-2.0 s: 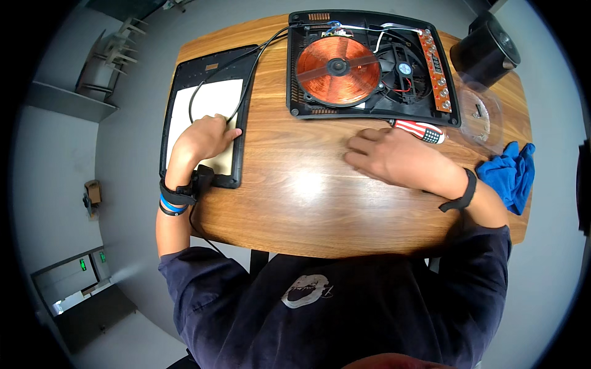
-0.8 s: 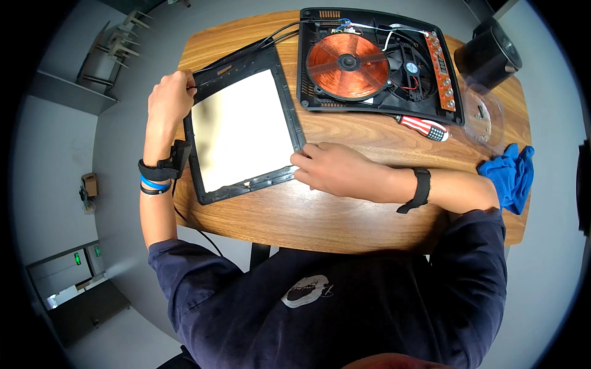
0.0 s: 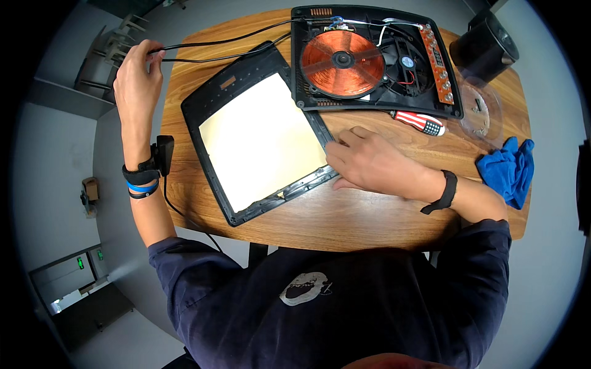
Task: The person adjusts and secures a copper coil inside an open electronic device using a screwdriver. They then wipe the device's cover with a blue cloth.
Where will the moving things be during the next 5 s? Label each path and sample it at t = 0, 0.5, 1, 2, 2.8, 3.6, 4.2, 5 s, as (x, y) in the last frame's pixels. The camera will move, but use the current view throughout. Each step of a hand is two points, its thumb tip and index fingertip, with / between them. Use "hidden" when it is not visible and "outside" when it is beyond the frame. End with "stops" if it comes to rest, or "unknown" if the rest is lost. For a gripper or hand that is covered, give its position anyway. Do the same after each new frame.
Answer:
black cooker cover with cream panel: (257, 135) (257, 134) (268, 156) (306, 176) (313, 169) (317, 166) (330, 164) (334, 167)
black power cord: (208, 53) (221, 50) (201, 58) stops
open induction cooker base with copper coil: (374, 62) (374, 62) (374, 62) (374, 62) (336, 55) (331, 62) stops
flag-patterned screwdriver: (418, 123) (418, 123) (418, 123) (418, 123) (418, 123) (424, 121) (446, 117) (439, 114)
blue cloth: (508, 170) (508, 170) (508, 170) (508, 170) (508, 170) (508, 170) (508, 170) (503, 184)
left hand: (158, 51)/(156, 46) (168, 44)/(171, 36) (197, 73)/(210, 52) (306, 111)/(303, 80) (251, 100)/(249, 76) (321, 179)/(354, 142) (331, 203)/(380, 159) (313, 180)/(369, 143)
right hand: (337, 182)/(344, 162) (345, 167)/(310, 164) (373, 162)/(333, 167) (395, 156)/(388, 145) (408, 137)/(401, 134) (433, 136)/(439, 118) (444, 132)/(451, 116) (514, 196)/(519, 175)

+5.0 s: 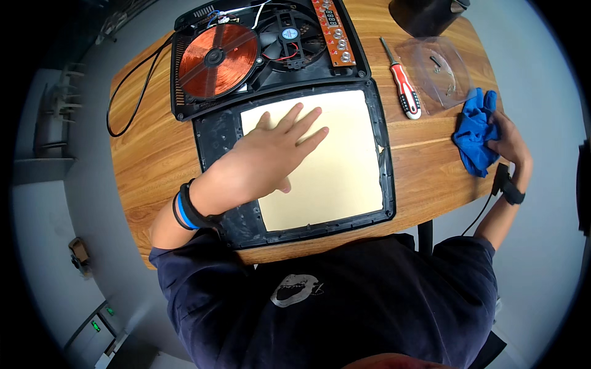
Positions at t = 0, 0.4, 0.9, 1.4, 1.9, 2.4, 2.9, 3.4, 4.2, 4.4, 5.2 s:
black cooker cover with cream panel: (295, 164) (291, 168) (290, 170) (295, 171) (307, 177) (307, 177) (308, 177) (313, 171) stops
blue cloth: (477, 132) (414, 136) (364, 151) (366, 153) (361, 148) (339, 150) (304, 154) (326, 148) (316, 155) (333, 165) (389, 151)
left hand: (279, 183)/(326, 130) (258, 177)/(299, 126) (266, 181)/(298, 126) (269, 188)/(304, 132) (285, 188)/(303, 137) (241, 174)/(252, 124) (241, 181)/(251, 124) (253, 173)/(261, 118) (257, 171)/(257, 118) (259, 173)/(256, 119) (255, 181)/(256, 119)
right hand: (490, 142)/(491, 120) (442, 179)/(446, 125) (380, 190)/(355, 175) (387, 183)/(363, 161) (389, 174)/(368, 145) (361, 171)/(339, 156) (333, 163)/(287, 151) (353, 158)/(321, 137) (331, 162)/(291, 142) (350, 166)/(312, 158) (405, 149)/(382, 123)

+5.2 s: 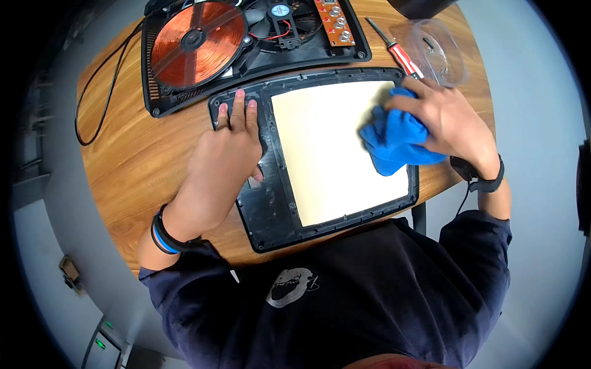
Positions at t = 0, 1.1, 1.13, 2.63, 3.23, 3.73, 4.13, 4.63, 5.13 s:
black cooker cover with cream panel: (319, 155) (315, 155) (315, 155) (316, 149) (320, 155) (319, 157) (327, 166) (321, 157) (315, 159)
blue cloth: (397, 134) (346, 139) (354, 141) (381, 127) (318, 133) (374, 155) (361, 142) (348, 154) (336, 159)
left hand: (249, 174)/(246, 104) (245, 174)/(247, 101) (246, 173)/(248, 101) (245, 169)/(243, 100) (253, 166)/(255, 102) (252, 167)/(255, 108) (258, 169)/(271, 124) (244, 169)/(249, 143) (252, 172)/(249, 159)
right hand: (409, 131)/(387, 104) (354, 181)/(333, 183) (364, 180)/(346, 181) (401, 117)/(375, 85) (340, 132)/(300, 110) (400, 172)/(364, 150) (379, 105)/(379, 77) (312, 121)/(290, 109) (271, 117)/(253, 108)

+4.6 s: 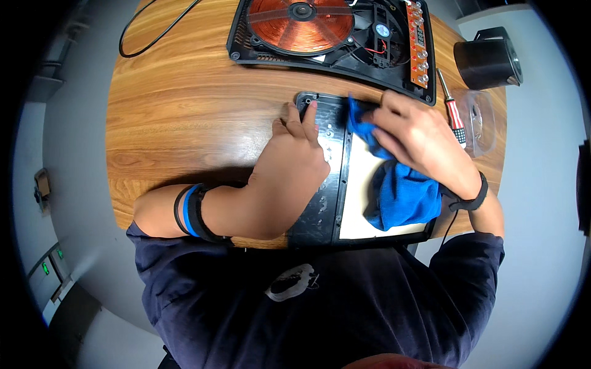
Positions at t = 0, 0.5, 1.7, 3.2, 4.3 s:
left hand: (289, 156)/(303, 133) (297, 162)/(298, 148) (299, 174)/(295, 176) (312, 174)/(302, 177) (312, 179)/(312, 180)
right hand: (378, 138)/(365, 119) (343, 119)/(329, 102) (329, 120)/(310, 101) (356, 125)/(346, 104) (385, 130)/(374, 109)

